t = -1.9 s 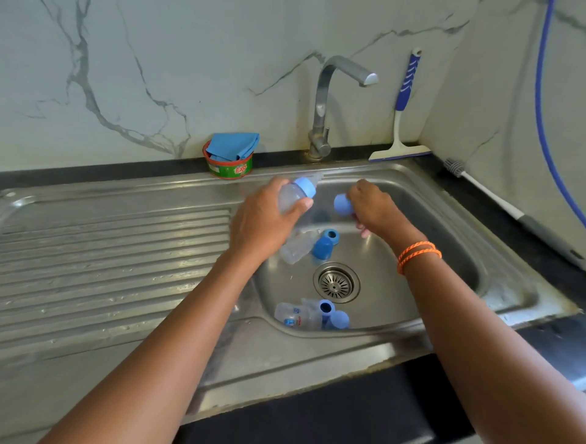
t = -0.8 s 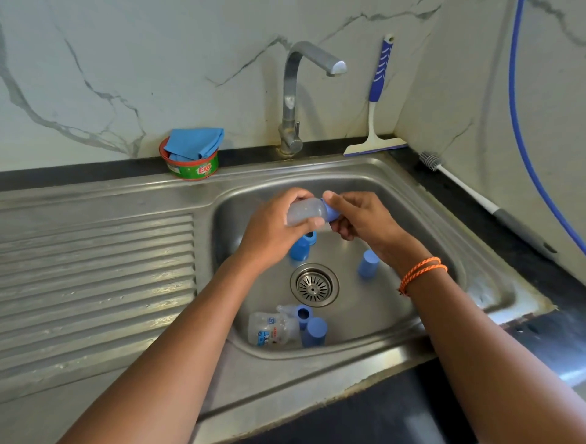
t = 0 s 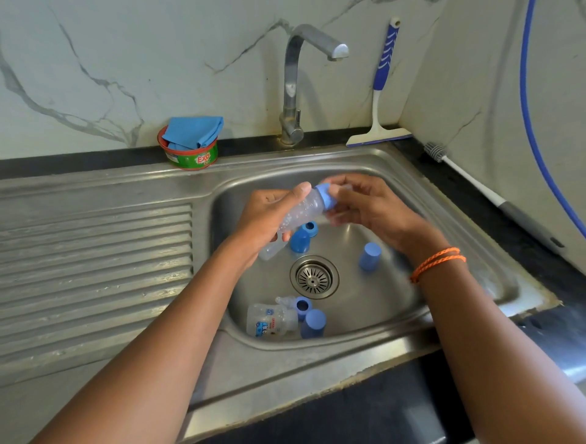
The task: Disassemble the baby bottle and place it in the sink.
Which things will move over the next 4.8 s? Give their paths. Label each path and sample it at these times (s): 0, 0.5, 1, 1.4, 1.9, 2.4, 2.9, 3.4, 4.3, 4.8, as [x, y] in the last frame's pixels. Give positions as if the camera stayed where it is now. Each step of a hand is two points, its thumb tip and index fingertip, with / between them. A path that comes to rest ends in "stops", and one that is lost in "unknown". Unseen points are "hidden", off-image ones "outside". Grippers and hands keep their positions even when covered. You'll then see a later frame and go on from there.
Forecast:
slim clear baby bottle body: [299, 211] [316, 207] [349, 233] [356, 251] [373, 241] [366, 237] stops
periwinkle bottle screw ring: [326, 196] [342, 182] [387, 210] [385, 206] [382, 205] [362, 191] [316, 187] [324, 192] stops
clear silicone bottle nipple: [343, 189] [360, 182] hidden hidden hidden [381, 188] [321, 186] [326, 192] hidden hidden
left hand: [308, 182]/[298, 214] [313, 179]/[306, 209] [358, 227]/[336, 225] [358, 252]/[341, 231] [354, 249]/[366, 225] [351, 207]/[360, 191] [314, 188]/[308, 192] [318, 191]/[318, 192] stops
right hand: [331, 194]/[327, 197] [342, 197]/[339, 177] [380, 207]/[388, 206] [381, 200]/[392, 198] [378, 200]/[389, 197] [366, 201]/[364, 187] [321, 185]/[324, 187] [327, 194]/[319, 197] [327, 196]/[331, 194] [326, 194]/[331, 192]

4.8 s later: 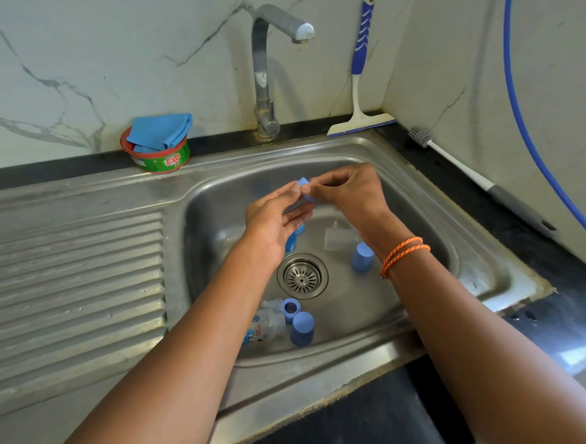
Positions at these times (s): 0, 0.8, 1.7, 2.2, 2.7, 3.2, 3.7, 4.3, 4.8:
periwinkle bottle screw ring: [306, 189] [299, 194] [344, 194] [369, 199] [377, 234] [382, 235] [364, 265] stops
clear silicone bottle nipple: hidden hidden [318, 192] [341, 200] [344, 239] [346, 274] stops
left hand: [299, 190]/[300, 188] [291, 196]/[297, 183] [315, 189]/[322, 192] [335, 200]/[341, 200] [336, 253]/[333, 247] [325, 254]/[327, 255] [330, 251]/[343, 245] [329, 250]/[335, 246] [332, 206]/[346, 203]
right hand: [305, 191]/[311, 188] [309, 191]/[306, 182] [343, 196]/[325, 186] [362, 200]/[350, 201] [376, 236]/[365, 236] [393, 222]/[389, 205] [391, 215]/[390, 211] [358, 221]/[363, 216] [383, 176]/[374, 185]

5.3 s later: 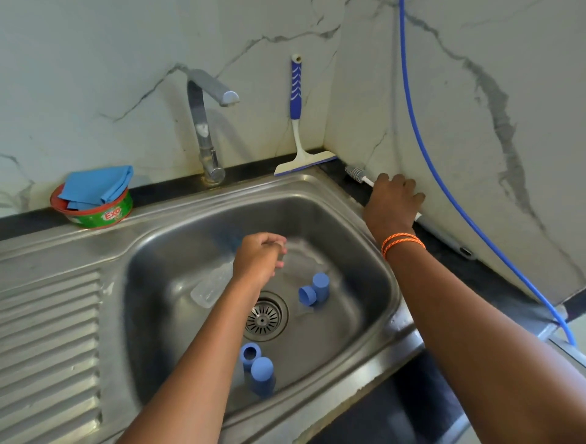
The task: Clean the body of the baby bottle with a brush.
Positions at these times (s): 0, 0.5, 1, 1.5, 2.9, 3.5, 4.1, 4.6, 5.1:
clear baby bottle body with printed label: [227, 378] [227, 378] [204, 392] [199, 393] [195, 227] [211, 190] [213, 194] [219, 200] [218, 205]
grey and white bottle brush: [413, 213] [361, 222] [325, 278] [327, 279] [279, 260] [290, 243] [298, 246] [298, 248] [329, 252]
left hand: [278, 243]/[288, 240] [266, 249]/[276, 253] [223, 394]/[201, 375] [224, 414]/[195, 387] [211, 217]/[199, 201] [216, 144]/[217, 141] [216, 152]/[216, 151] [213, 184]/[214, 187] [206, 198]/[209, 203]
right hand: [383, 203]/[383, 193] [337, 193]/[339, 187] [288, 255]/[292, 249] [289, 258]/[293, 253] [262, 235]/[254, 239] [273, 217]/[270, 215] [283, 218]/[280, 217] [276, 225]/[262, 223] [292, 226]/[274, 206]

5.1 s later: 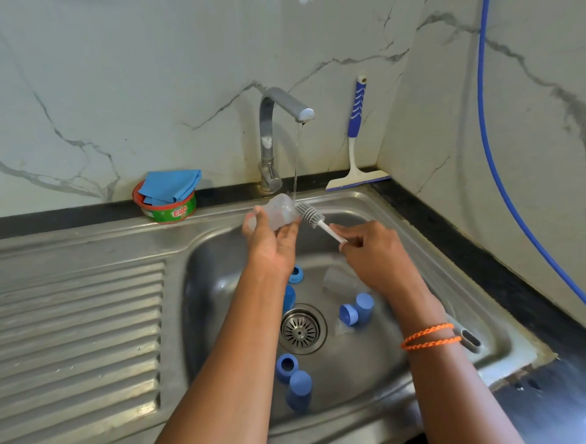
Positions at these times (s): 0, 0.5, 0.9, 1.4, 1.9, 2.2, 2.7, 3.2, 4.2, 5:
clear baby bottle body with printed label: [274, 213] [286, 209] [289, 208] [294, 207] [284, 208] [291, 207] [284, 210] [290, 212] [306, 223] [283, 219]
grey and white bottle brush: [385, 273] [383, 263] [376, 262] [378, 259] [378, 260] [372, 258] [382, 258] [383, 261] [362, 253] [367, 262]
left hand: [264, 206]/[265, 211] [271, 200]/[285, 210] [272, 198]/[288, 209] [279, 200]/[296, 211] [270, 202]/[287, 208] [275, 201]/[293, 206] [272, 201]/[271, 191] [279, 190]/[292, 198] [293, 207]/[308, 215] [287, 194]/[291, 205]
right hand: [346, 241]/[330, 220] [352, 232]/[334, 213] [346, 230]/[331, 207] [345, 228]/[328, 203] [344, 232]/[328, 210] [341, 229]/[321, 212] [349, 230]/[334, 215] [348, 230]/[331, 220] [339, 224]/[321, 227] [334, 232]/[319, 226]

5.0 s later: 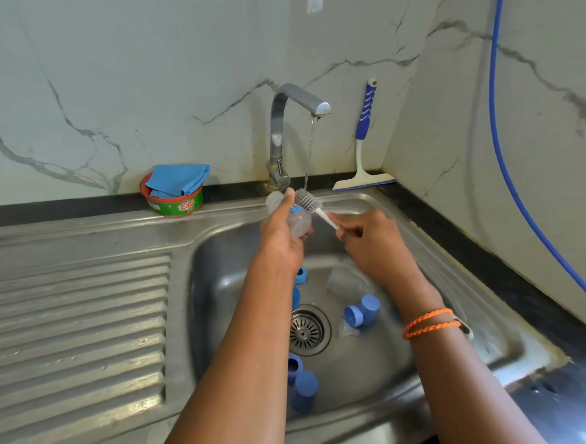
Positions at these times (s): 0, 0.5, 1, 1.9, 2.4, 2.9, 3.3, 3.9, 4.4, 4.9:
clear baby bottle body with printed label: [292, 216] [312, 216] [301, 213] [327, 214] [283, 214] [292, 207] [306, 206] [296, 206] [288, 205] [291, 203]
grey and white bottle brush: [377, 260] [363, 252] [377, 259] [369, 246] [380, 267] [367, 257] [366, 258] [371, 262] [369, 262] [359, 252]
left hand: [297, 190]/[300, 202] [302, 206]/[315, 212] [267, 183]/[301, 204] [318, 199]/[332, 208] [272, 207]/[283, 209] [289, 184]/[300, 195] [293, 195]/[307, 206] [279, 198]/[297, 204] [281, 184]/[293, 190] [279, 195]/[296, 204]
right hand: [344, 229]/[329, 223] [336, 218]/[319, 200] [346, 227]/[330, 221] [349, 209]/[332, 189] [339, 234]/[323, 222] [338, 224]/[324, 231] [341, 224]/[325, 231] [348, 231]/[342, 246] [339, 225]/[328, 231] [338, 218]/[324, 198]

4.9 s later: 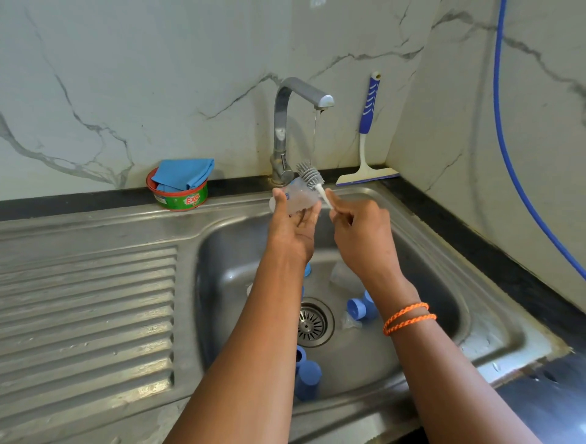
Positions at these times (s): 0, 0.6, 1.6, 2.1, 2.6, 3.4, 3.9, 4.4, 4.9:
clear baby bottle body with printed label: [295, 197] [283, 196] [302, 204] [298, 205] [307, 206] [298, 204] [301, 204] [298, 204] [278, 200]
grey and white bottle brush: [362, 244] [367, 253] [385, 244] [379, 240] [376, 248] [365, 248] [365, 248] [363, 248] [367, 260]
left hand: [283, 189]/[300, 198] [270, 191]/[287, 194] [311, 192]/[306, 195] [320, 202]/[300, 185] [330, 222]/[313, 192] [321, 217]/[302, 195] [321, 218]/[309, 205] [319, 212]/[299, 195] [300, 203]/[272, 195]
right hand: [341, 210]/[328, 191] [340, 218]/[326, 227] [357, 214]/[343, 200] [358, 210]/[338, 191] [352, 215]/[334, 205] [343, 217]/[328, 204] [343, 218]/[327, 207] [342, 217]/[323, 207] [341, 231]/[336, 243]

